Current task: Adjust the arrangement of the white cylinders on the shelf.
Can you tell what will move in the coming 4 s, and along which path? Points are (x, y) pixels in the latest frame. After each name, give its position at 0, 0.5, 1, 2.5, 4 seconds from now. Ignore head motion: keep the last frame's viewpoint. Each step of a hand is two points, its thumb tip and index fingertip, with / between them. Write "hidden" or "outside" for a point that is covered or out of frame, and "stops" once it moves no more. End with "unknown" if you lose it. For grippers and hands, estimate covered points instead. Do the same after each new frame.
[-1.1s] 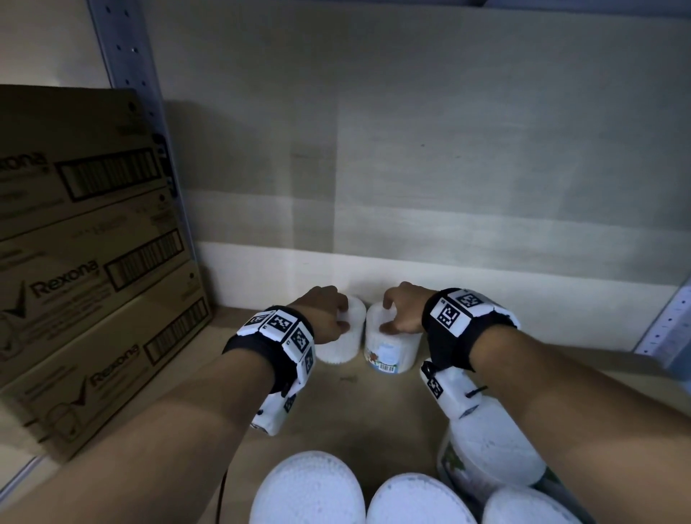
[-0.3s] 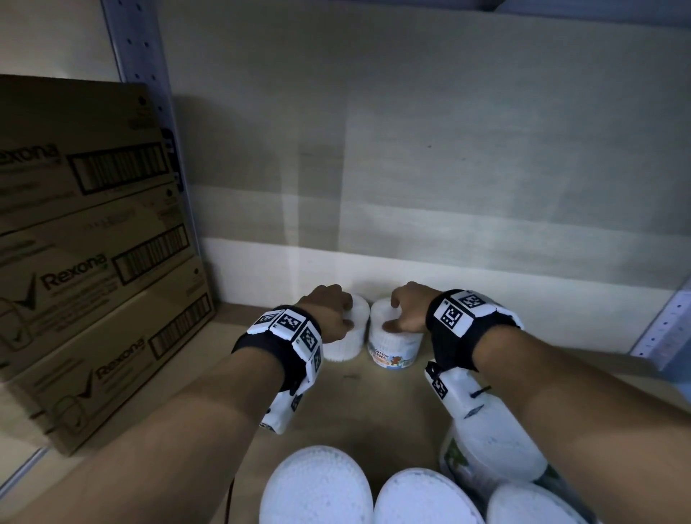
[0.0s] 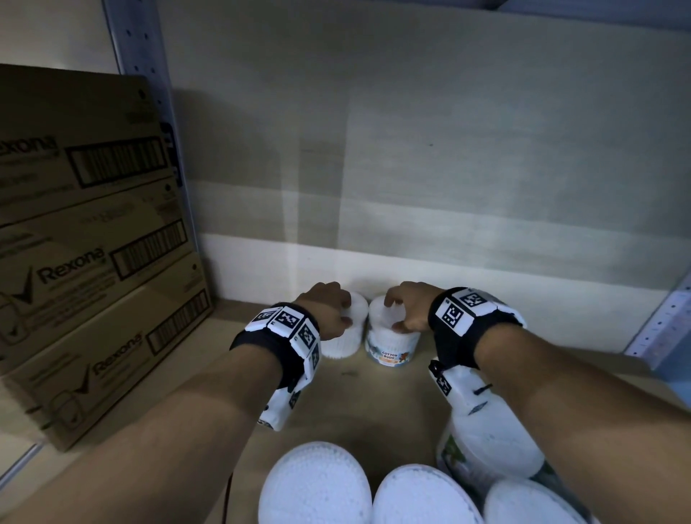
left hand: (350, 319)/(346, 302) (348, 319)/(347, 300) (342, 299)/(349, 281) (344, 300)/(354, 289) (352, 310)/(350, 290)

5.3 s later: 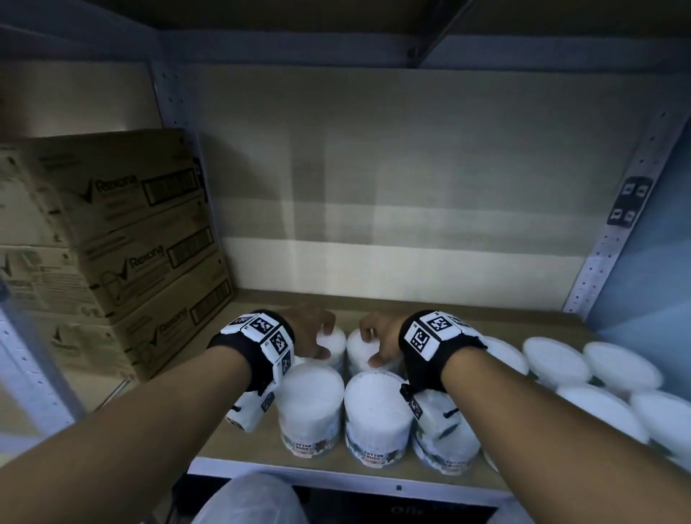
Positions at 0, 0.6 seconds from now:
left hand: (328, 353)/(327, 331) (338, 324)/(345, 306)
right hand: (372, 362)/(370, 340) (390, 342)/(388, 325)

